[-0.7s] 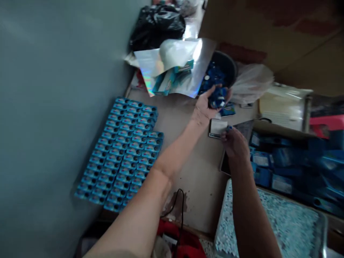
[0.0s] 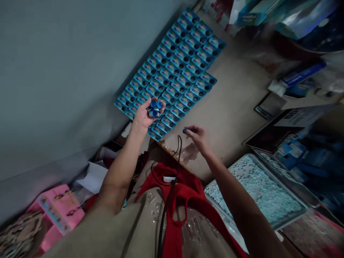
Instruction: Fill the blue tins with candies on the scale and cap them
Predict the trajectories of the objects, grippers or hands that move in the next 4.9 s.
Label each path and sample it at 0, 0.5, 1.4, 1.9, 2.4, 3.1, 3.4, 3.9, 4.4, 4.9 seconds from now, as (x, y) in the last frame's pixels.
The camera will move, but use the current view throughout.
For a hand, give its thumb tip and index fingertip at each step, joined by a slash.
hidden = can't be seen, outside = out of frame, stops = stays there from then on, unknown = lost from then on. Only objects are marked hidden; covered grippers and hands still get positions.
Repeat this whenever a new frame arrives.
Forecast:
handful of blue caps: (155, 108) (147, 117) (157, 125) (156, 115) (156, 115) (158, 108) (159, 107) (161, 110) stops
blue cap: (185, 131) (160, 138) hidden hidden hidden hidden hidden hidden hidden hidden
blue cap: hidden hidden (155, 119) (167, 135) (164, 133) hidden hidden hidden hidden hidden
blue cap: hidden hidden hidden hidden hidden hidden hidden (156, 116) (176, 123) hidden
left hand: (150, 98)/(156, 98) (144, 107)/(148, 106) (156, 115)/(161, 110) (154, 106)/(159, 104) (152, 104)/(157, 100) (152, 100)/(158, 96) (153, 100)/(158, 95) (158, 103)/(164, 99) (156, 98)/(162, 94) (158, 99)/(163, 97)
right hand: (184, 128)/(184, 128) (162, 139)/(160, 140) (156, 120)/(156, 123) (167, 135)/(165, 135) (166, 132)/(168, 130) (171, 130)/(171, 129) (173, 130)/(174, 128) (159, 115)/(157, 116) (176, 127)/(175, 126) (172, 120)/(173, 120)

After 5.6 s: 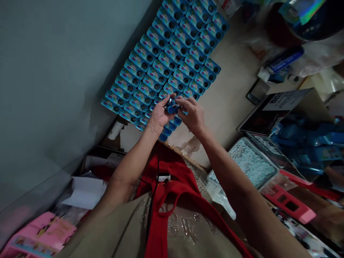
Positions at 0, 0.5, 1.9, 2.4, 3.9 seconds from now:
handful of blue caps: (171, 106) (163, 101) (165, 105) (165, 103) (168, 99)
blue cap: (177, 102) (193, 117) hidden hidden hidden
left hand: (170, 95)/(174, 91) (157, 92)/(161, 92) (165, 94)/(168, 95) (163, 92)/(167, 93) (165, 88)/(169, 90)
right hand: (179, 110)/(173, 103) (191, 111)/(189, 114) (188, 109)/(186, 109) (188, 109)/(189, 104) (187, 94)/(190, 94)

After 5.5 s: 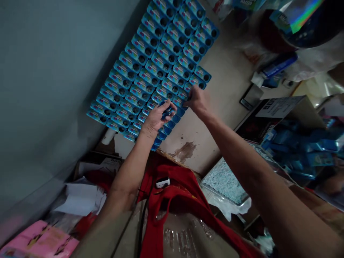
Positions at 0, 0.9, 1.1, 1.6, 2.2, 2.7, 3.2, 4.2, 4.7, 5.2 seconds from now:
handful of blue caps: (168, 113) (178, 112) (173, 107) (175, 108) (181, 100) (179, 93) (183, 94) (184, 94) (182, 83) (183, 64)
blue cap: hidden hidden hidden (180, 102) (200, 93) (194, 93) hidden hidden hidden hidden
blue cap: hidden hidden hidden hidden hidden hidden hidden (189, 91) (201, 76) (199, 80)
left hand: (174, 99)/(172, 107) (188, 103)/(185, 108) (173, 99)/(181, 98) (177, 103)/(181, 96) (182, 94)/(182, 92) (184, 84)/(184, 82) (189, 89)/(187, 89) (194, 89)/(191, 91) (192, 71)/(188, 79) (194, 50)/(192, 56)

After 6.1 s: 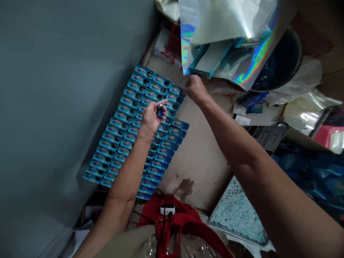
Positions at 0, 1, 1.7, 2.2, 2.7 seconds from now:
right hand: (175, 81)/(183, 86) (172, 105)/(176, 104) (175, 90)/(183, 94) (164, 109)/(170, 116) (175, 105)/(176, 104)

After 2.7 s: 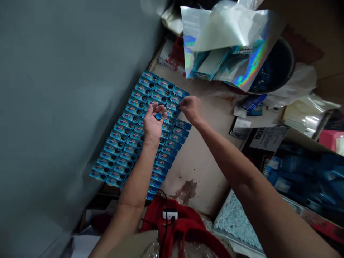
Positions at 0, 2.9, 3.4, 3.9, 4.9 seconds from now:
handful of blue caps: hidden hidden (272, 53) (275, 56) (166, 104)

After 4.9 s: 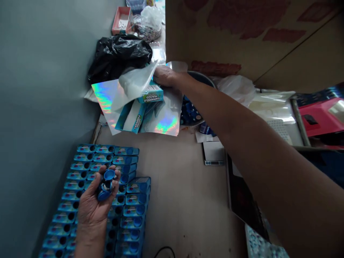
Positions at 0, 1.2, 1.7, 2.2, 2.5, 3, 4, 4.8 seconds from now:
handful of blue caps: (107, 183) (94, 246) (115, 224) (126, 230) (117, 231) (118, 224) (111, 231) (117, 233)
blue cap: hidden (131, 188) (138, 178) hidden hidden hidden hidden hidden
left hand: (102, 178)/(103, 168) (82, 233)/(88, 233) (103, 217)/(118, 200) (121, 212)/(121, 216) (108, 219)/(120, 207) (106, 214)/(120, 201) (98, 220)/(112, 205) (103, 227)/(113, 211)

